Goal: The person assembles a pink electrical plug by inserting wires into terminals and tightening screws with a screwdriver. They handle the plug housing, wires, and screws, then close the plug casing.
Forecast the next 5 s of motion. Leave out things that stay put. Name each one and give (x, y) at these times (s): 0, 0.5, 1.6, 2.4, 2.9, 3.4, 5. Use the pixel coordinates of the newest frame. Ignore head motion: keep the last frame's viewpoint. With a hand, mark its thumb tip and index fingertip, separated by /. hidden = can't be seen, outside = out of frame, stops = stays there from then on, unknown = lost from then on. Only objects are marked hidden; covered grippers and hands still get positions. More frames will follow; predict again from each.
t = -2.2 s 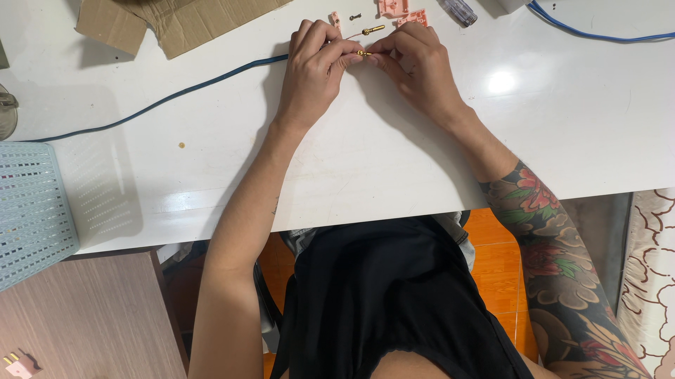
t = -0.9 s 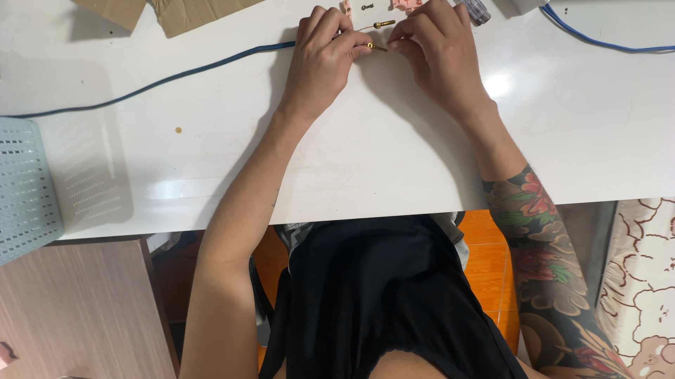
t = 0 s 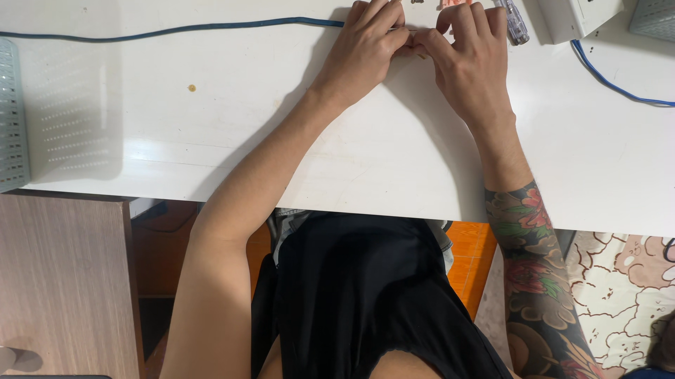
dark blue power cable: (190, 28) (190, 27) (193, 26) (199, 27) (200, 27) (209, 25) (206, 27)
left hand: (392, 33)/(394, 47) (399, 28)/(397, 45) (393, 30)/(399, 45) (392, 29)/(399, 47) (402, 36)/(407, 40) (409, 34)/(410, 33) (409, 37)/(413, 33)
right hand: (439, 21)/(422, 37) (415, 33)/(422, 32) (420, 31)/(425, 37) (412, 37)/(432, 38) (454, 39)/(457, 31) (442, 44)/(442, 46) (436, 45)/(435, 46)

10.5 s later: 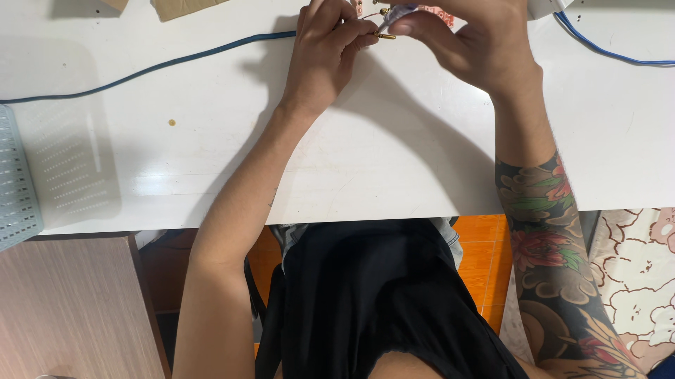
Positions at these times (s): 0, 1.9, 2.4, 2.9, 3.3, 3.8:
dark blue power cable: (169, 63) (163, 66) (161, 67) (157, 68) (155, 71) (163, 70)
brass plug pin: (385, 12) hidden hidden outside outside (399, 4)
clear-handled screwdriver: (398, 14) hidden hidden outside (502, 6) (502, 6)

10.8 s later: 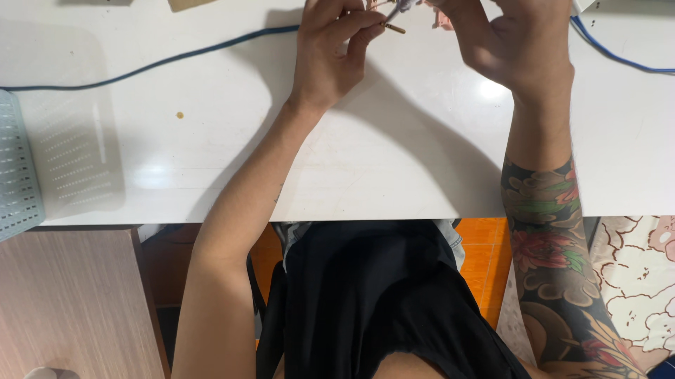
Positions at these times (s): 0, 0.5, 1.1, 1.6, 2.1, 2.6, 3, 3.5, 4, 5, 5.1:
dark blue power cable: (169, 60) (166, 59) (167, 60) (172, 71) (168, 74) (183, 75) (181, 71) (169, 74) (172, 72) (196, 77) (194, 78)
brass plug pin: (394, 28) (391, 30) (392, 10) (392, 34) (388, 50) (389, 40) (376, 29) (371, 31) (381, 89) (403, 90) (399, 91)
brass plug pin: hidden hidden hidden outside (408, 2) outside outside outside (404, 45) (407, 57) (409, 58)
clear-handled screwdriver: hidden hidden (513, 4) (521, 8) (530, 12) (542, 18) stops
pink plug cover half: hidden hidden outside outside (421, 34) (406, 66) (405, 57) (408, 56) (415, 23) stops
pink slotted plug housing half: (443, 20) (443, 20) (443, 20) (445, 46) (456, 50) (456, 50) (458, 29) (441, 56) (412, 69) (420, 64) (419, 65)
left hand: (376, 17)/(382, 23) (372, 15)/(382, 20) (363, 4)/outside (376, 13)/(389, 5) (372, 8)/outside outside outside outside (380, 45)/(394, 31) (404, 79)/(407, 52) (404, 77)/(405, 52)

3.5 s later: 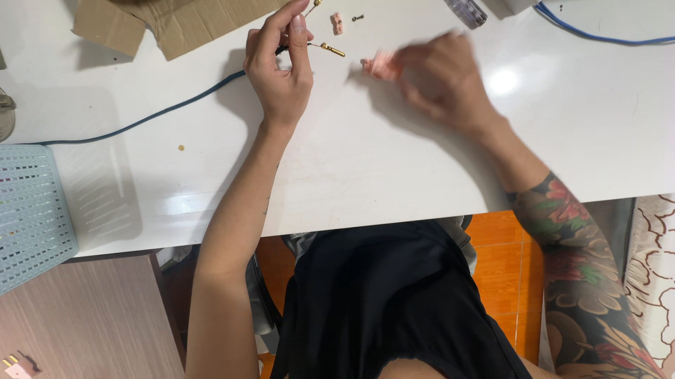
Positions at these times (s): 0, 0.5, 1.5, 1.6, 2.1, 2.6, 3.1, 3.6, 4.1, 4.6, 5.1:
dark blue power cable: (158, 114) (162, 111) (185, 112) (184, 113) (185, 109) (185, 112) (180, 114) (177, 115) (179, 122) (182, 121) (184, 116)
brass plug pin: (333, 51) (353, 101) (377, 98) (374, 100) (371, 100) (371, 102) (371, 99) (375, 87) (380, 85) (382, 84) (385, 82)
brass plug pin: (317, 2) (367, 58) (379, 68) (381, 68) (382, 69) (383, 69) (384, 70) (384, 68) (387, 71) (389, 70) (391, 66)
pink plug cover half: (374, 67) (379, 36) stops
pink slotted plug housing half: (389, 64) (370, 79) (375, 74) (374, 74) (376, 75) (376, 78) (372, 78) (371, 78) (373, 79) stops
left hand: (295, 23)/(304, 6) (345, 61)/(356, 47) (377, 88)/(375, 63) (376, 86)/(373, 64) (375, 89)/(376, 71) (371, 86)/(375, 77) (352, 85)/(376, 73) (352, 90)/(375, 73) (352, 89)/(376, 74) (359, 89)/(378, 71) (354, 85)/(379, 70)
right hand: (403, 78)/(394, 68) (382, 85)/(380, 67) (388, 64)/(385, 61) (388, 65)/(383, 62) (386, 67)/(383, 64) (389, 66)/(383, 65) (400, 85)/(394, 76) (380, 91)/(377, 83) (391, 87)/(384, 81) (394, 84)/(386, 77) (396, 84)/(390, 78)

